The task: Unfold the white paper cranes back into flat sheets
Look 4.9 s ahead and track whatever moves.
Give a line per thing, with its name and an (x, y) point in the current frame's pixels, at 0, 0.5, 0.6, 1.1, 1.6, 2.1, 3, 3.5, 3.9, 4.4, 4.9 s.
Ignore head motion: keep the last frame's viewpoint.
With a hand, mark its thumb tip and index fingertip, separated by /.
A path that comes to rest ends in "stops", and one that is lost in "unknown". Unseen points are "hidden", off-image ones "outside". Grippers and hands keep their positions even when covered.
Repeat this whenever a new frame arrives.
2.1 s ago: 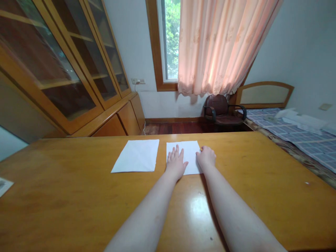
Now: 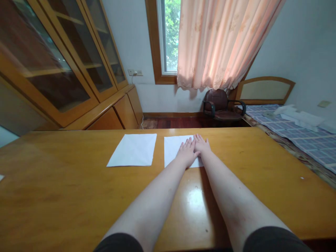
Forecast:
white square paper sheet: (183, 150) (183, 151) (182, 152) (181, 152) (181, 152) (182, 153) (181, 150) (183, 148) (182, 146) (177, 142) (176, 146)
left hand: (197, 153)/(192, 142) (169, 141)/(166, 135) (168, 142)/(165, 135) (150, 150)/(151, 143) (162, 151)/(166, 148) (165, 160)/(170, 151) (166, 158)/(170, 155) (166, 162)/(166, 162) (167, 157)/(165, 160) (158, 144)/(159, 147) (154, 142)/(158, 140)
right hand: (192, 142)/(195, 136) (192, 142)/(196, 135) (194, 140)/(198, 134) (201, 143)/(201, 139) (199, 144)/(197, 143) (198, 144)/(195, 144) (187, 154)/(184, 148) (189, 153)/(185, 147) (189, 148)/(187, 147) stops

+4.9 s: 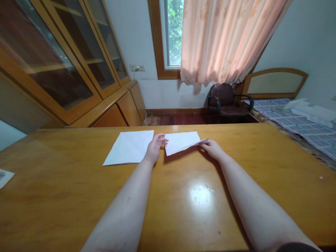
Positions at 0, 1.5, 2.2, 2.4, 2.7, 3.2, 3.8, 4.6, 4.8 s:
white square paper sheet: (183, 142) (186, 139) (184, 141) (184, 142) (184, 143) (184, 143) (192, 148) (185, 154) (185, 155)
left hand: (161, 139)/(164, 136) (168, 147)/(168, 149) (167, 148)/(166, 151) (167, 149)/(166, 152) (166, 150)/(165, 148) (183, 160)/(182, 149) (193, 168)/(192, 154) (194, 168)/(190, 150) (189, 162)/(184, 149)
right hand: (199, 144)/(196, 144) (201, 144)/(202, 142) (200, 145)/(202, 140) (200, 146)/(202, 139) (200, 146)/(202, 140) (198, 145)/(198, 142) (190, 150)/(188, 141) (189, 152)/(186, 144) (189, 152)/(186, 143)

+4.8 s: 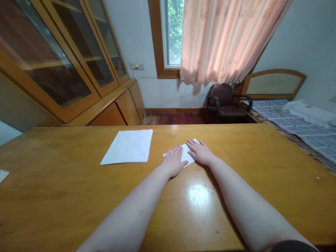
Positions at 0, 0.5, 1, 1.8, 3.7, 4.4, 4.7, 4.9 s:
white square paper sheet: (184, 154) (183, 155) (184, 154) (181, 147) (184, 142) (182, 144) (181, 148) (181, 148)
left hand: (188, 162)/(184, 148) (171, 149)/(166, 141) (179, 155)/(179, 146) (170, 145)/(171, 137) (177, 150)/(175, 153) (176, 152)/(179, 148) (181, 154)/(180, 150) (180, 155)/(180, 149)

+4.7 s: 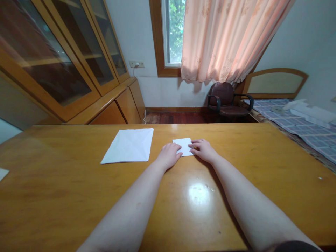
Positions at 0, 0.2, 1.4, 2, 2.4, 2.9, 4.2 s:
white square paper sheet: (183, 147) (183, 148) (186, 156) stops
left hand: (182, 154)/(182, 150) (181, 155)/(182, 148) (185, 160)/(182, 144) (183, 157)/(179, 143) (180, 153)/(179, 146) (177, 150)/(178, 146) (178, 152)/(176, 150)

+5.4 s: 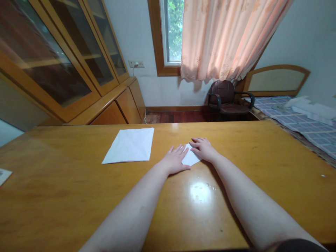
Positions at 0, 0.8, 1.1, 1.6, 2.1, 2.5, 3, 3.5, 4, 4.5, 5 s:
white square paper sheet: (189, 155) (184, 149) (184, 149) (184, 149) (185, 149) (183, 142) (187, 139) (189, 138) (188, 136) (192, 136) (189, 139)
left hand: (191, 168)/(190, 149) (181, 152)/(173, 140) (181, 151)/(172, 140) (181, 152)/(174, 141) (175, 145)/(175, 145) (173, 140)/(174, 140) (185, 152)/(186, 152) (186, 159)/(188, 153) (186, 160)/(188, 149) (186, 159)/(188, 150) (175, 145)/(173, 139)
right hand: (191, 149)/(189, 143) (192, 148)/(189, 142) (190, 155)/(188, 142) (189, 154)/(189, 140) (191, 148)/(190, 141) (195, 141)/(193, 139) (201, 138)/(196, 136) (191, 153)/(189, 140) (198, 138)/(198, 143) (204, 139)/(214, 128) (191, 160)/(188, 143)

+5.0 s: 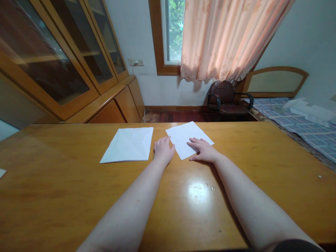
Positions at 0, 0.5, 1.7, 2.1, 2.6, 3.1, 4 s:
white square paper sheet: (188, 139) (186, 147) (190, 144) (191, 143) (187, 137) (184, 137) (187, 138)
left hand: (174, 145)/(172, 139) (170, 143)/(163, 136) (170, 146)/(172, 138) (179, 151)/(183, 150) (173, 141)/(172, 143) (171, 141)/(171, 139) (168, 144)/(167, 139)
right hand: (191, 160)/(187, 143) (191, 150)/(189, 149) (195, 144)/(193, 145) (195, 142)/(193, 142) (202, 136)/(200, 138) (199, 140)/(202, 144) (207, 137)/(205, 138)

